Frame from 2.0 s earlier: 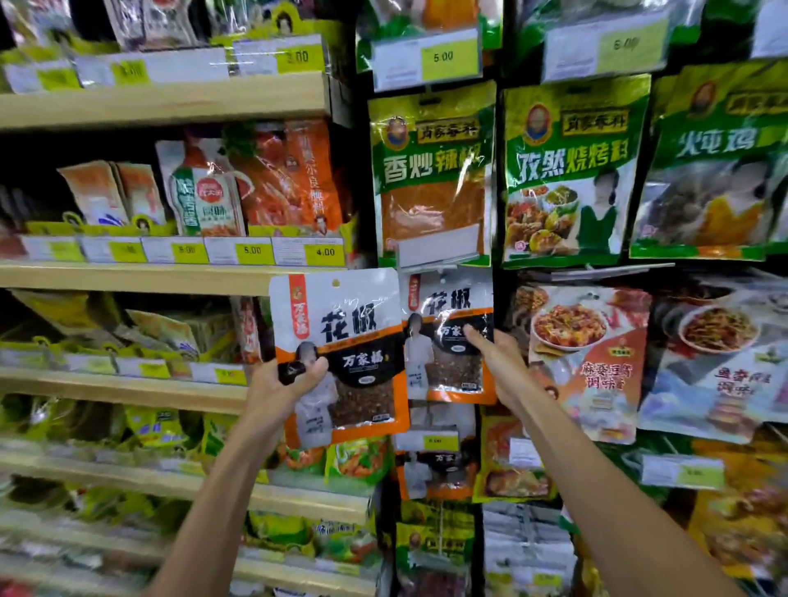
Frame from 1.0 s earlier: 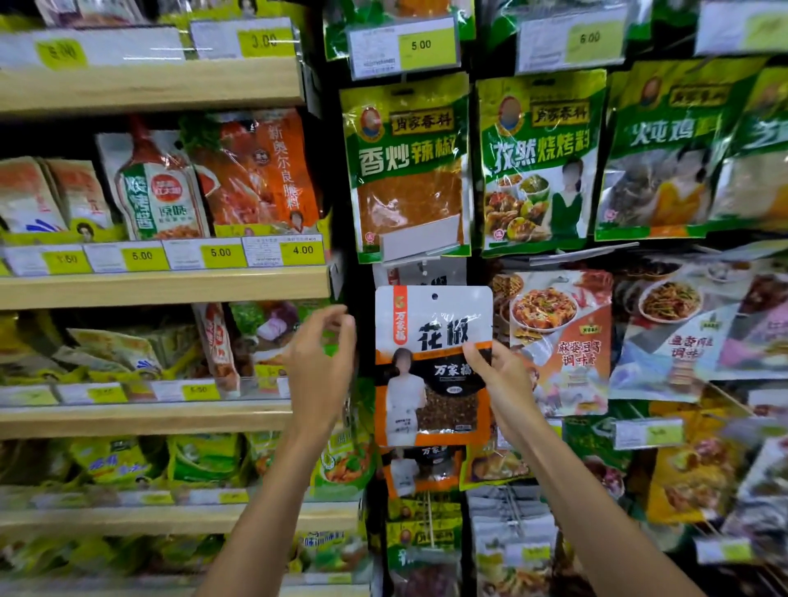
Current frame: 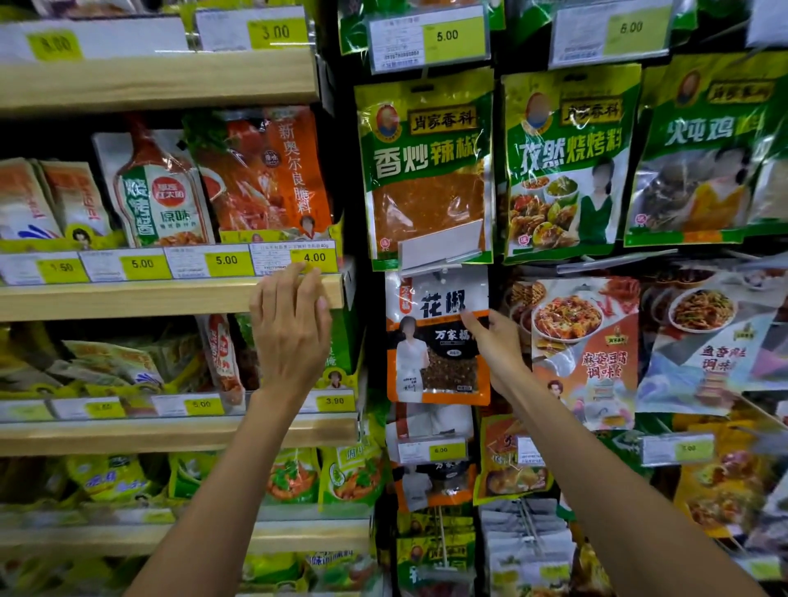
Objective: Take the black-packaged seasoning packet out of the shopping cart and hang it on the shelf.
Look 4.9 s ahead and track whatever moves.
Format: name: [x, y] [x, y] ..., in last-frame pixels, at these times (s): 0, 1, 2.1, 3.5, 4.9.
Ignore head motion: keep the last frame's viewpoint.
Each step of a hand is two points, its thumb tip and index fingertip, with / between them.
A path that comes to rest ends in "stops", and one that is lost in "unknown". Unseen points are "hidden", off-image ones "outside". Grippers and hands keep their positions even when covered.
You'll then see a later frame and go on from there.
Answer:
left hand: [315, 289]/[311, 269] [548, 447]/[550, 448] outside outside outside
right hand: [462, 308]/[459, 321] [689, 505]/[669, 504] outside outside outside

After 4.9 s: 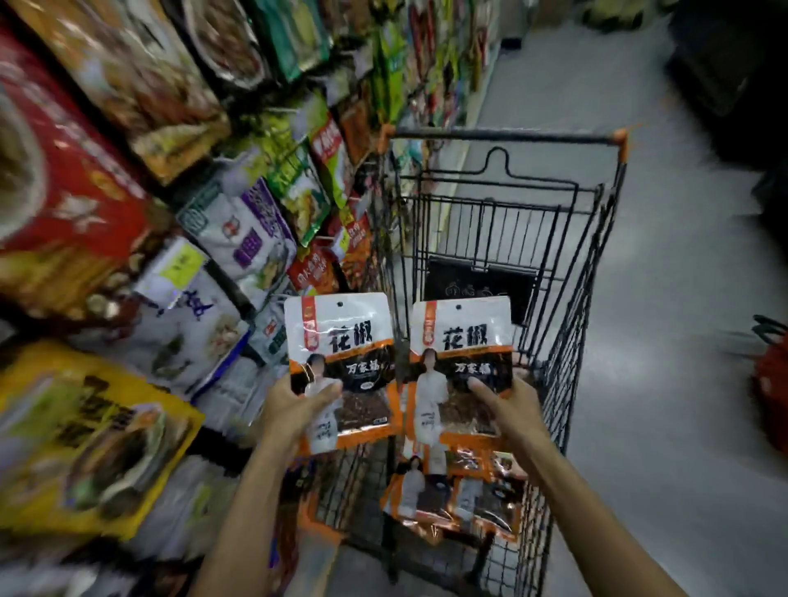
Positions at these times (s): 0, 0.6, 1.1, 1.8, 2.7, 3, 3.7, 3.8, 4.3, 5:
right hand: [468, 379]/[474, 380] outside unknown

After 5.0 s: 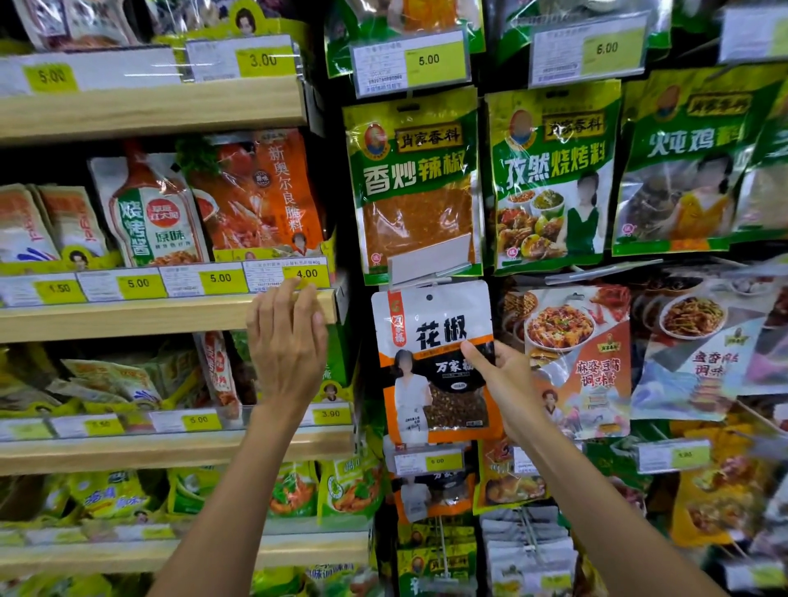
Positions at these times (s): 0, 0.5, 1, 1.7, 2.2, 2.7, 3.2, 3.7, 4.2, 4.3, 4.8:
black, white and orange peppercorn packet: [437, 362] [439, 363] [430, 339] [441, 309] stops
left hand: [312, 303]/[305, 284] [310, 304]/[305, 283] [311, 308]/[307, 284] [525, 440]/[532, 439] outside outside outside outside outside outside outside
right hand: [464, 342]/[456, 351] [465, 341]/[459, 346] [453, 317]/[450, 328] [665, 488]/[643, 495] outside outside outside outside outside outside outside

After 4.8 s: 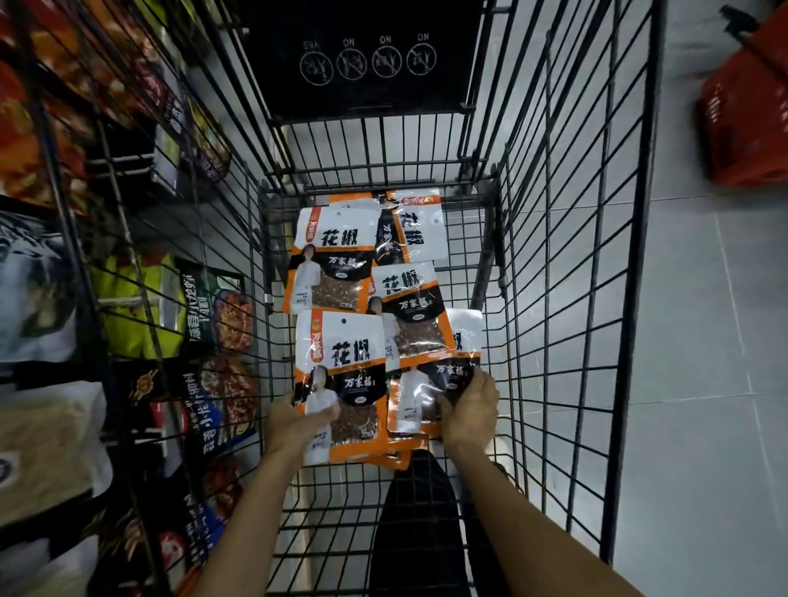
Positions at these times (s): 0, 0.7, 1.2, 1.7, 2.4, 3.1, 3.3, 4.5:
black, white and orange peppercorn packet: [437, 378] [447, 380] [457, 407] [479, 419] hidden hidden hidden hidden
black, white and orange peppercorn packet: [341, 384] [344, 384] [324, 386] [185, 476] hidden hidden hidden hidden
left hand: [341, 408]/[320, 398] [345, 395]/[337, 397] [322, 384]/[300, 407] [169, 497]/[143, 482] unknown
right hand: [440, 394]/[476, 368] [440, 394]/[457, 389] [457, 427]/[467, 417] [495, 433]/[517, 436] unknown

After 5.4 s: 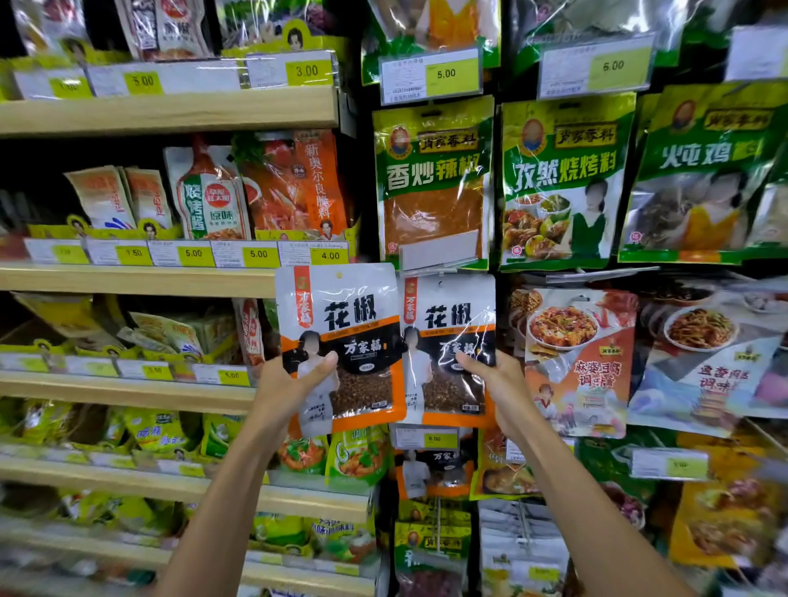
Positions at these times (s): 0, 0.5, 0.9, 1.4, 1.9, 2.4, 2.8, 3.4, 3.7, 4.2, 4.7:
black, white and orange peppercorn packet: [447, 350] [446, 330] [459, 320] [459, 320] hidden hidden hidden hidden hidden hidden hidden
black, white and orange peppercorn packet: [341, 347] [353, 359] [387, 383] [441, 368] [440, 348] [438, 340] [440, 328] [453, 326] hidden hidden hidden
left hand: [341, 354]/[326, 350] [350, 364]/[335, 352] [385, 391]/[376, 376] [345, 309]/[345, 300] [325, 284]/[324, 268] [327, 283]/[325, 267] [328, 284]/[323, 268] [587, 475]/[590, 480] outside outside outside
right hand: [454, 354]/[457, 350] [453, 321]/[471, 321] [476, 375]/[480, 370] [467, 354]/[463, 349] [466, 335]/[462, 329] [460, 328]/[456, 332] [461, 319]/[470, 325] [748, 596]/outside outside outside outside

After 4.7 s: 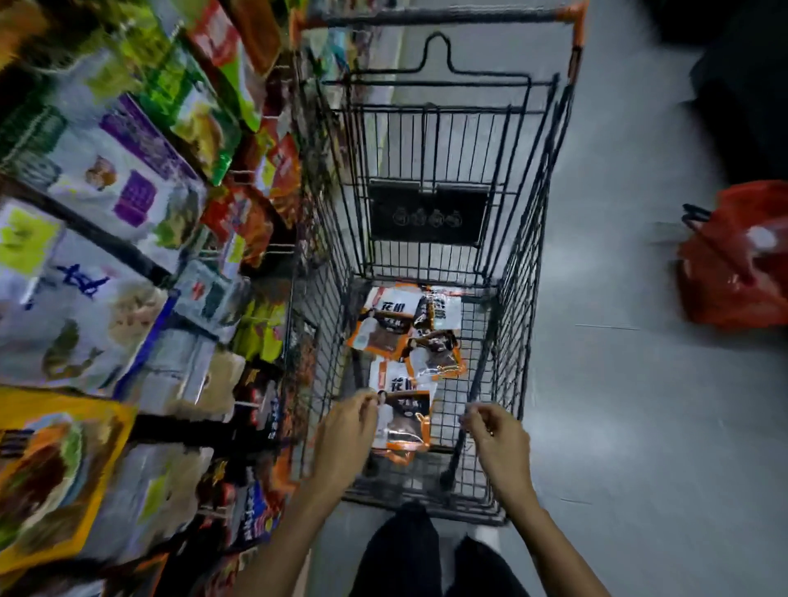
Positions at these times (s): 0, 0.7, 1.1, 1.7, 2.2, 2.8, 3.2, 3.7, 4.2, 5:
black, white and orange peppercorn packet: [435, 353] [432, 355] [431, 357] [448, 395] [438, 368] [323, 426] hidden hidden hidden hidden
black, white and orange peppercorn packet: [401, 406] [400, 406] [395, 407] [386, 413] [356, 384] outside hidden hidden hidden hidden
left hand: [373, 399]/[378, 401] [391, 401]/[374, 398] [390, 408]/[372, 400] [385, 417]/[376, 413] [356, 384]/[343, 389] outside unknown
right hand: [470, 411]/[463, 412] [439, 358]/[461, 356] [435, 366]/[460, 359] [437, 417]/[450, 414] [440, 383]/[449, 387] [347, 446]/[377, 465] unknown

